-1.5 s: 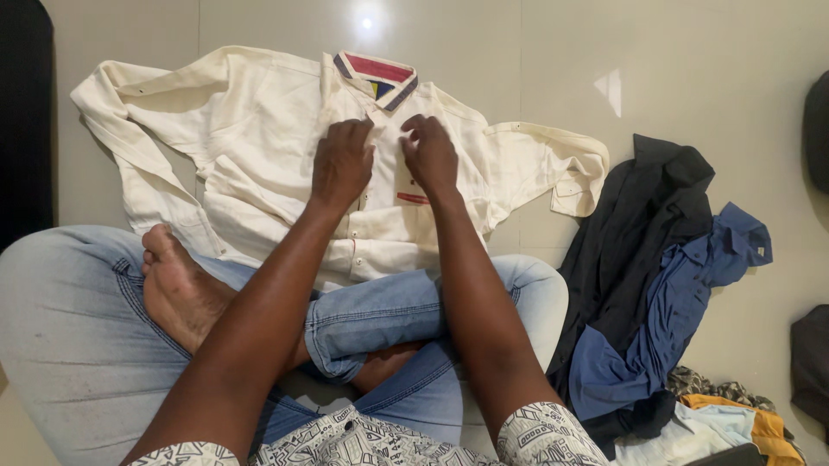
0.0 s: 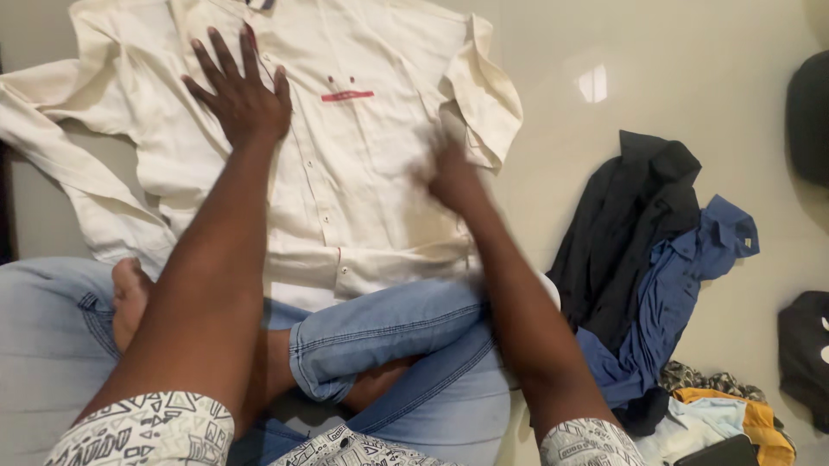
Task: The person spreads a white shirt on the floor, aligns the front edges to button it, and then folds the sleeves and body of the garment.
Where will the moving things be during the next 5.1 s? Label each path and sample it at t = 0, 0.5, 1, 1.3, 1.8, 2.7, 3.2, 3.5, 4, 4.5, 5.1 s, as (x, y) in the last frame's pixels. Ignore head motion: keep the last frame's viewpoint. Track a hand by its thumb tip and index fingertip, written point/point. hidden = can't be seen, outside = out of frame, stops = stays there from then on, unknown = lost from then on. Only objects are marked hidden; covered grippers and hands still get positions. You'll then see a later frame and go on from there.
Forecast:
white long-sleeved shirt: (304, 136) (313, 124) (345, 136) (338, 140) (346, 145) (337, 110) (345, 133) (343, 132) (346, 134) (344, 138) (262, 169)
left hand: (284, 71)/(243, 28) (263, 41)/(223, 13) (262, 125)/(225, 113) (237, 204)/(214, 151) (247, 150)/(235, 113) (228, 108)/(192, 62) (201, 164)/(146, 141) (189, 154)/(123, 143) (195, 159)/(185, 151) (216, 199)/(213, 176) (39, 121)/(0, 91)
right hand: (412, 180)/(424, 133) (370, 213)/(368, 153) (450, 164)/(454, 151) (430, 224)/(433, 192) (455, 168)/(471, 154) (467, 114)/(481, 84) (413, 202)/(421, 184) (379, 243)/(379, 210) (452, 201)/(448, 199) (475, 201)/(465, 198) (313, 340)/(292, 321)

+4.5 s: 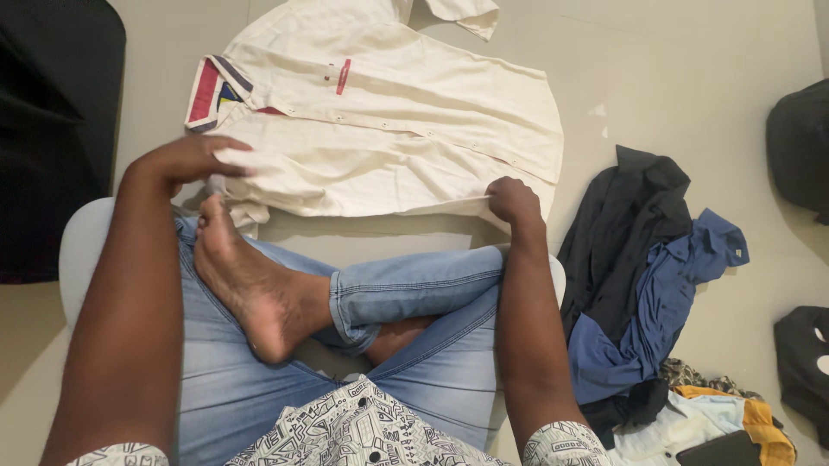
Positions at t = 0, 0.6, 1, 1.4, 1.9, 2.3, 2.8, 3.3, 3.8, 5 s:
white long-sleeved shirt: (376, 127) (299, 146) (295, 138) (373, 109) (360, 101) (318, 113) (394, 90) (399, 96) (408, 82) (403, 86)
left hand: (251, 172)/(249, 152) (101, 84)/(71, 53) (131, 42)/(107, 8) (299, 63)/(275, 16) (275, 133)/(266, 99) (243, 124)/(239, 106) (278, 60)/(267, 35) (230, 61)/(216, 57) (249, 75)/(248, 42) (249, 43)/(254, 43)
right hand: (497, 200)/(487, 196) (332, 313)/(313, 294) (464, 168)/(461, 154) (511, 145)/(542, 141) (474, 143)/(492, 120) (360, 219)/(336, 196) (525, 132)/(547, 128) (392, 195)/(393, 143) (417, 127)/(418, 118) (467, 133)/(466, 126)

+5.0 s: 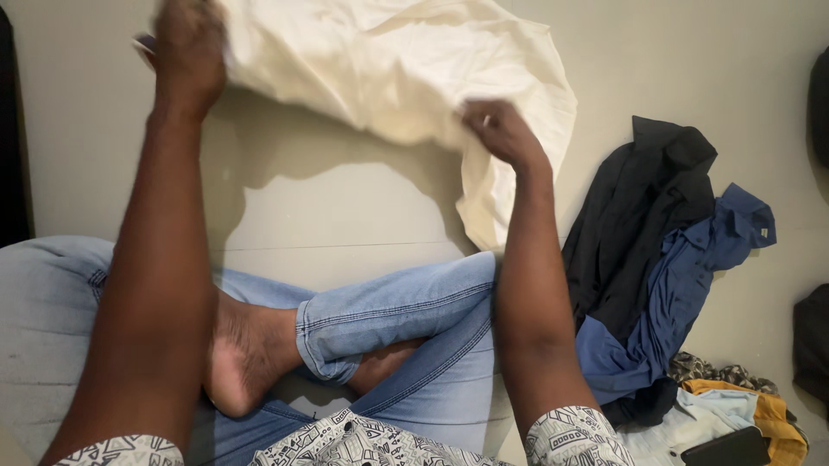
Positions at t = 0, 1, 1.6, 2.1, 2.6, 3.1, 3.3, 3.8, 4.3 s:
white long-sleeved shirt: (389, 71) (364, 158) (332, 167) (300, 158) (262, 192) (270, 156) (320, 122) (366, 121) (363, 123)
left hand: (210, 32)/(216, 31) (234, 88)/(183, 49) (182, 78)/(173, 66) (136, 44)/(142, 42) (79, 72)/(97, 80) (98, 15)/outside (160, 13)/outside (209, 135)/(163, 99) (209, 127)/(186, 119)
right hand: (462, 122)/(460, 113) (418, 133)/(425, 120) (447, 140)/(462, 128) (394, 195)/(387, 191) (362, 175)/(345, 153) (443, 194)/(438, 176) (520, 95)/(521, 86) (539, 138)/(570, 137) (536, 121)/(546, 141)

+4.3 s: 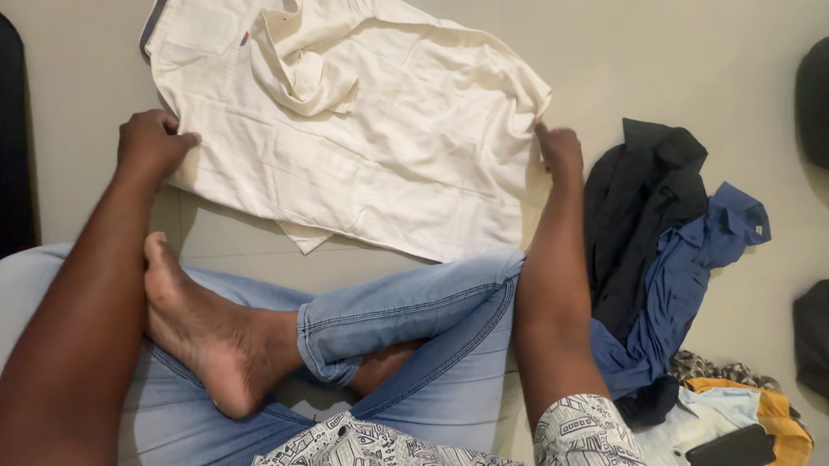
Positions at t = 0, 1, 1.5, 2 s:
white long-sleeved shirt: (352, 132) (341, 124) (341, 120) (356, 134)
left hand: (198, 141)/(175, 133) (199, 132)/(155, 70) (208, 139)/(162, 79) (225, 149)/(183, 100)
right hand: (526, 126)/(537, 145) (539, 58)/(558, 40) (496, 69)/(519, 47) (556, 115)/(579, 111)

